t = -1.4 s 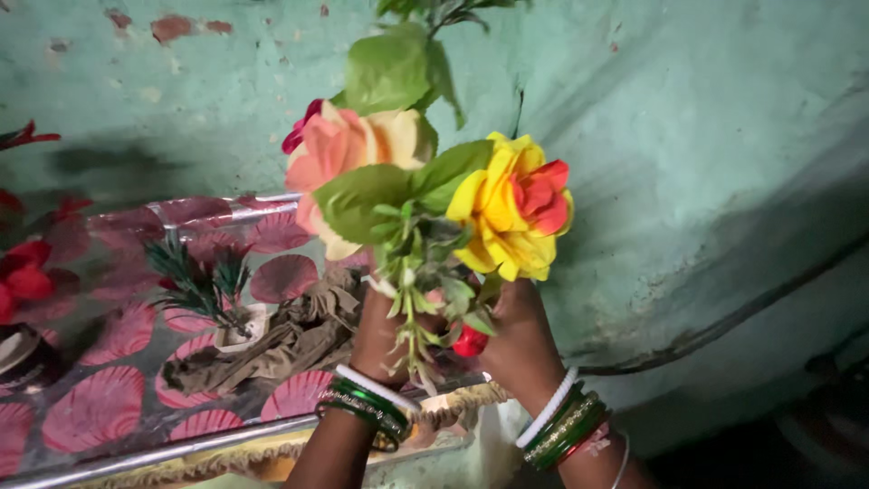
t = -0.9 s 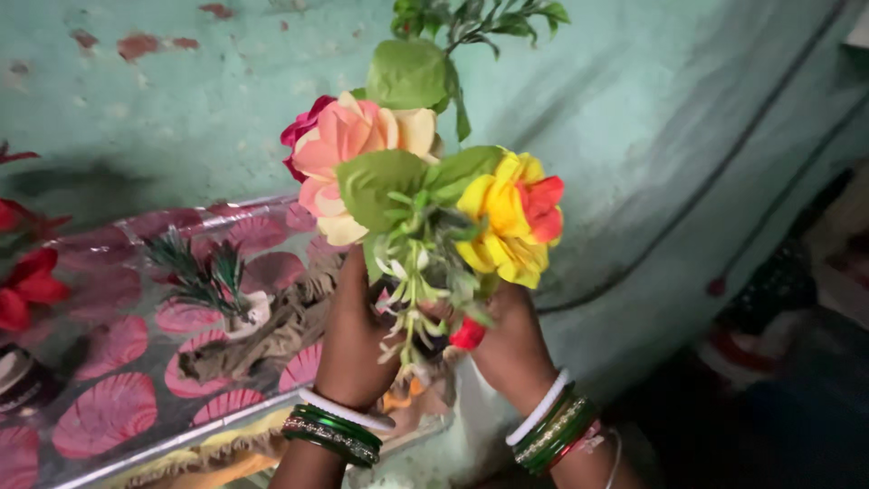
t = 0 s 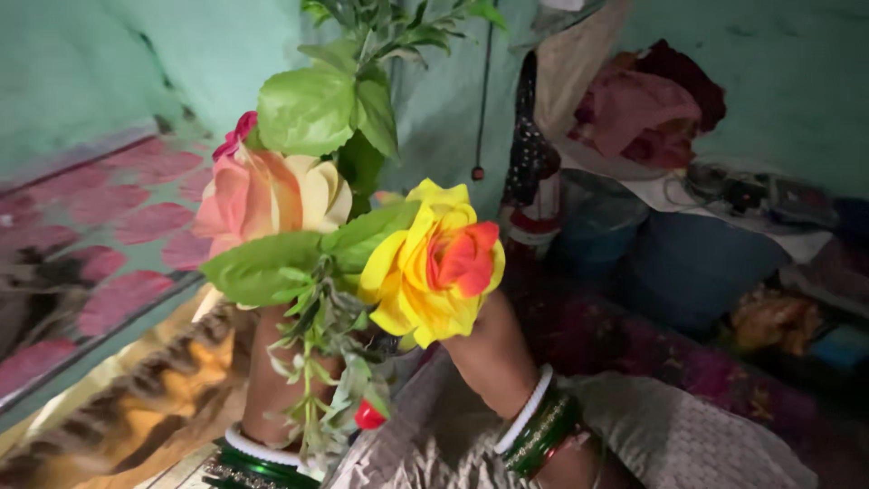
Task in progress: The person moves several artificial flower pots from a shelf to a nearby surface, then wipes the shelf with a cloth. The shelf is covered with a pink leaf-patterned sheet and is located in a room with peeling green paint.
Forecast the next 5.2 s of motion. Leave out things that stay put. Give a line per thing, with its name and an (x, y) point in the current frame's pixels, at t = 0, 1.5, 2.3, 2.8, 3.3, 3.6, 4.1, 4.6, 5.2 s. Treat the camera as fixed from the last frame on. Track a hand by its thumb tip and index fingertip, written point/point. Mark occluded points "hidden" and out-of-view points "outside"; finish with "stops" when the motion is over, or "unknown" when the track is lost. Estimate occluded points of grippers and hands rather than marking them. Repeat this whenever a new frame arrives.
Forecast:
artificial rose bouquet in black vase: (350, 251) (495, 388) (497, 437) (496, 446) (493, 441) (483, 435) stops
left hand: (342, 332)/(322, 272) (491, 411)/(487, 401) (484, 456)/(482, 450) (480, 472)/(479, 464) (480, 474)/(481, 465) (477, 464)/(471, 445) (495, 439)/(480, 408) (482, 390)/(469, 376) (403, 367)/(389, 348)
right hand: (420, 304)/(418, 266) (526, 405)/(518, 401) (519, 438)/(515, 431) (522, 445)/(518, 437) (526, 449)/(526, 433) (532, 443)/(534, 425) (529, 427)/(531, 407) (492, 382)/(486, 365) (411, 366)/(395, 344)

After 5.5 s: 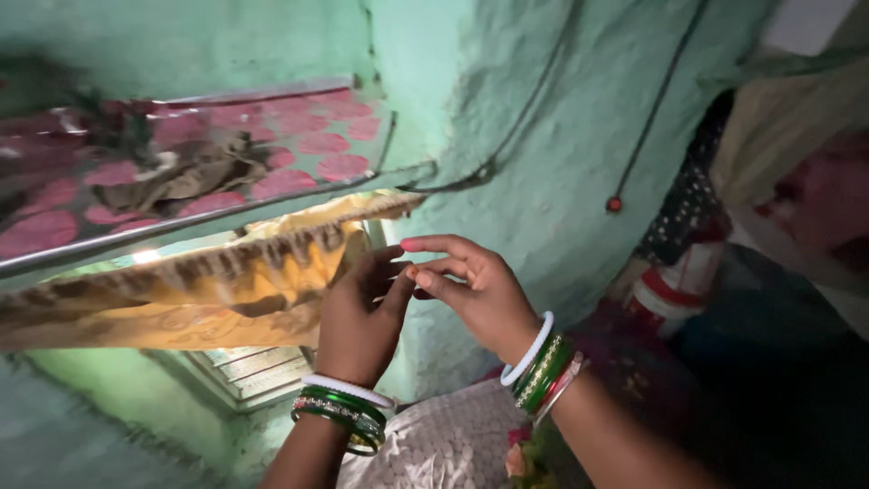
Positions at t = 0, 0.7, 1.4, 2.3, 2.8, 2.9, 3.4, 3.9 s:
small pink-tipped plant in white square pot: (119, 139) (119, 139) (119, 139) (88, 191) (114, 174) (121, 175) (114, 166) (86, 146)
left hand: (412, 274)/(401, 252) (183, 214)/(171, 187) (80, 191)/(69, 190) (133, 225)/(69, 202) (131, 214)/(82, 188) (134, 218)/(88, 197) (138, 214)/(104, 185) (127, 191)/(81, 164)
right hand: (420, 278)/(408, 248) (194, 211)/(171, 181) (123, 188)/(119, 159) (160, 229)/(144, 185) (150, 220)/(148, 186) (151, 218)/(141, 180) (155, 215)/(151, 175) (133, 187)/(124, 134)

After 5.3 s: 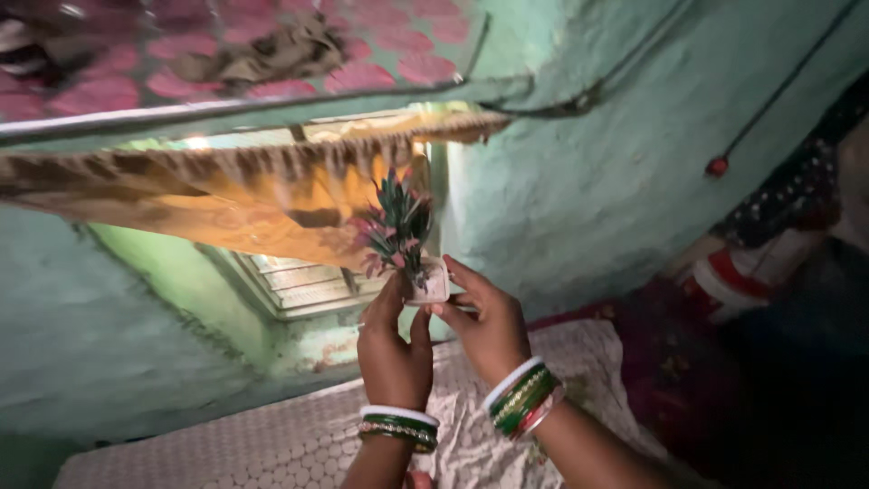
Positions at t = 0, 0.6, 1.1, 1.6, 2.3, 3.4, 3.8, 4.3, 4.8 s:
small pink-tipped plant in white square pot: (409, 251) (506, 307) (525, 348) (526, 380) (522, 424) (533, 444) (531, 445) (527, 423) (527, 423)
left hand: (422, 309)/(400, 271) (486, 354)/(476, 327) (508, 391)/(500, 373) (511, 433)/(508, 413) (511, 456)/(508, 447) (516, 476)/(514, 463) (515, 480)/(509, 460) (503, 461)/(497, 443) (505, 431)/(503, 423)
right hand: (434, 307)/(445, 256) (493, 357)/(507, 324) (515, 393)/(524, 371) (517, 437)/(525, 413) (521, 466)/(528, 446) (521, 484)/(531, 465) (521, 487)/(536, 476) (517, 471)/(536, 452) (510, 432)/(506, 419)

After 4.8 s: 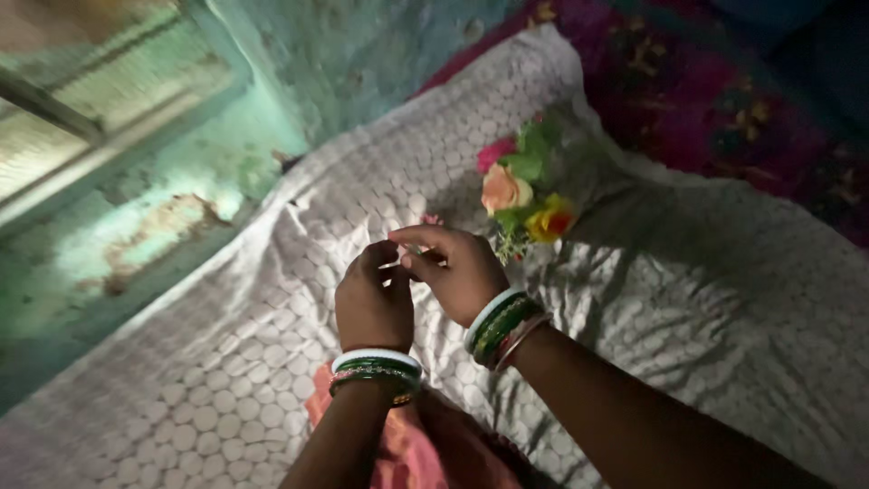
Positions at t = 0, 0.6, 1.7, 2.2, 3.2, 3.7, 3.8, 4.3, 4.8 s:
left hand: (402, 260)/(392, 246) (121, 76)/(140, 96) unknown
right hand: (408, 259)/(393, 237) (205, 117)/(136, 58) unknown

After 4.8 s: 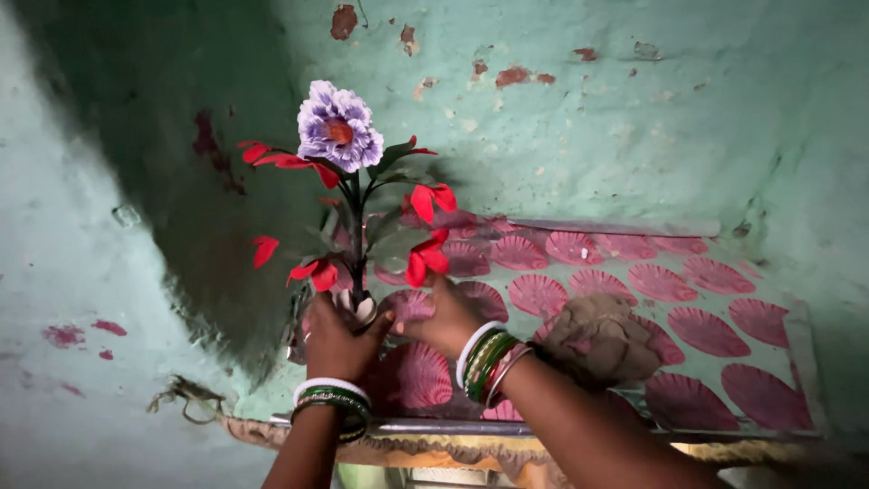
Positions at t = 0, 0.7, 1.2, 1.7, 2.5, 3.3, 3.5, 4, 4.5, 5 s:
tall potted purple flower with red blooms: (353, 211) (378, 219) (421, 207) (571, 228) outside outside outside outside outside outside
left hand: (389, 316)/(331, 285) (388, 346)/(365, 302) (424, 356)/(401, 301) (554, 414)/(532, 329) outside outside outside outside outside outside
right hand: (398, 329)/(414, 275) (379, 346)/(381, 297) (423, 352)/(435, 285) (539, 410)/(561, 335) outside outside outside outside outside outside

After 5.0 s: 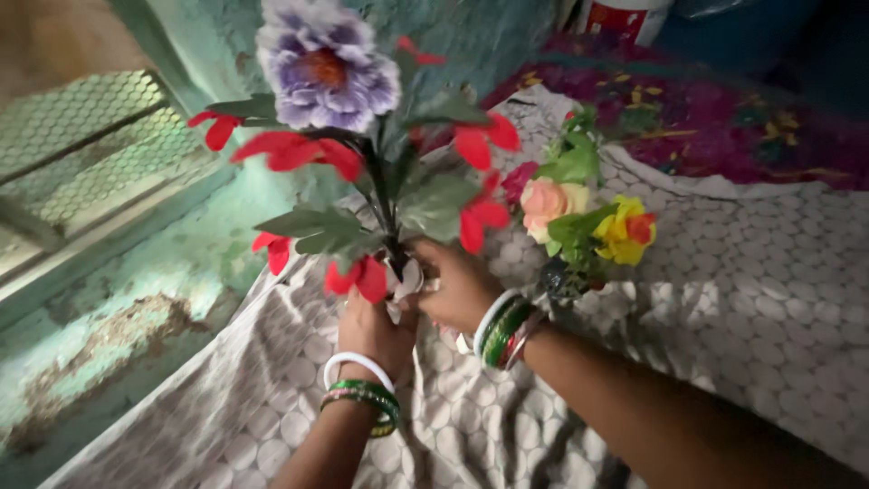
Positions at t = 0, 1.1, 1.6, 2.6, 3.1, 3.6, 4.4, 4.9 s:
tall potted purple flower with red blooms: (369, 170) (393, 259) (391, 255) (386, 264) (381, 267) (363, 246) (356, 235) (356, 235)
left hand: (409, 298)/(391, 269) (406, 345)/(413, 322) (418, 347)/(416, 336) (417, 346)/(412, 333) (434, 354)/(419, 316) (419, 339)/(392, 297) (415, 349)/(389, 295) (409, 323)/(391, 281)
right hand: (401, 302)/(395, 259) (412, 341)/(415, 298) (430, 332)/(415, 299) (412, 323)/(404, 316) (430, 314)/(422, 294) (430, 328)/(411, 301) (421, 341)/(400, 312) (421, 316)/(398, 292)

